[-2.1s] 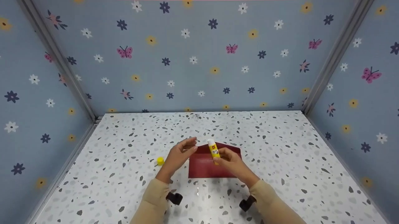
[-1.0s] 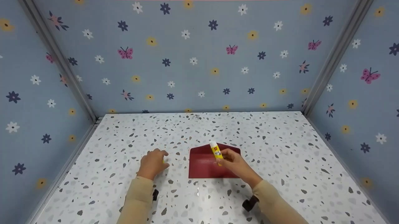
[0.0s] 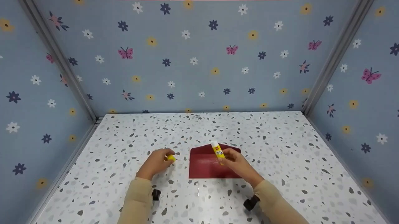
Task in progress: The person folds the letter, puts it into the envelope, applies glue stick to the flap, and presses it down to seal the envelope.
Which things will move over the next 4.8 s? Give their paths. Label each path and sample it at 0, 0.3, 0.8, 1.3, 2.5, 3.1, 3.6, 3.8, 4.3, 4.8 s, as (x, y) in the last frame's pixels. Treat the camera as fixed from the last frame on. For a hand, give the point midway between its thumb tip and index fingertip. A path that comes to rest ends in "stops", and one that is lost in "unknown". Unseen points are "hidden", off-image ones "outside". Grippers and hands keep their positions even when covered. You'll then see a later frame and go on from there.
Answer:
yellow glue stick: (218, 151) (218, 151) (216, 154) (214, 156) (214, 158) (213, 159) (212, 161) (212, 160) (213, 159) (223, 156)
yellow glue stick cap: (171, 158) (182, 153) (191, 150) (197, 153) (202, 157) (202, 157) (204, 155) (207, 153) (211, 152) (222, 148)
left hand: (170, 155) (180, 150) (187, 147) (193, 151) (197, 154) (197, 155) (202, 152) (204, 150) (207, 150) (203, 153)
right hand: (214, 154) (214, 154) (213, 154) (212, 155) (212, 156) (210, 158) (207, 161) (206, 161) (208, 161) (217, 156)

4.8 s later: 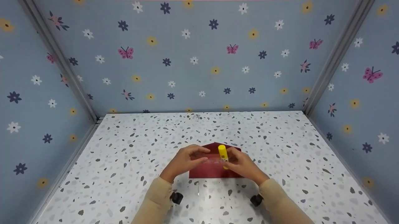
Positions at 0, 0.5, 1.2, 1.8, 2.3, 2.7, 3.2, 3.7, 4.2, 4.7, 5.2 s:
yellow glue stick: (224, 156) (249, 150) (274, 148) (278, 147) stops
yellow glue stick cap: (222, 148) (249, 142) (276, 141) (281, 140) stops
left hand: (203, 152) (203, 158) (196, 160) (189, 158) (188, 157) (188, 153) (188, 146) (191, 144) (198, 147) (201, 151) (202, 153)
right hand: (218, 156) (242, 147) (267, 143) (272, 144) (273, 142) (273, 135) (263, 129) (241, 139) (230, 147) (224, 150) (223, 151)

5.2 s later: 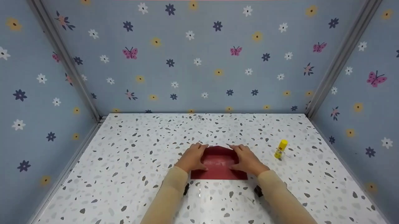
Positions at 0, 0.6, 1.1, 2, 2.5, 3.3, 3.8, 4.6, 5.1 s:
left hand: (204, 154) (205, 161) (206, 161) (208, 163) (211, 161) (207, 163) (205, 164) (202, 165) (201, 165)
right hand: (225, 153) (221, 159) (221, 161) (219, 162) (219, 163) (223, 163) (226, 163) (229, 163) (231, 163)

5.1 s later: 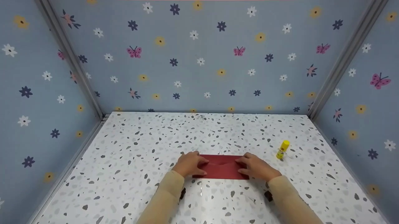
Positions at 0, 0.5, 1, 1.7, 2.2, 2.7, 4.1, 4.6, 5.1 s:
left hand: (203, 164) (204, 165) (206, 166) (211, 166) (210, 167) (207, 166) (205, 165) (204, 164) (202, 164)
right hand: (232, 163) (230, 163) (226, 164) (223, 165) (225, 164) (227, 164) (226, 162) (230, 163) (231, 163)

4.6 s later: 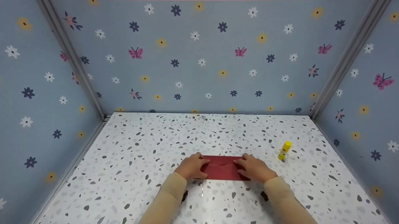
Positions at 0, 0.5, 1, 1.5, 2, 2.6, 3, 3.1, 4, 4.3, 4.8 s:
red envelope: (221, 168) (221, 168) (222, 168) (221, 167) (221, 168) (221, 167) (220, 161) (220, 160) (218, 150) (217, 147) (217, 146)
left hand: (205, 164) (203, 165) (201, 164) (201, 168) (200, 176) (200, 171) (198, 166) (198, 165) (203, 161) (204, 159) unknown
right hand: (231, 164) (232, 164) (234, 164) (232, 168) (233, 174) (233, 173) (233, 169) (232, 167) (227, 162) (227, 160) (226, 159)

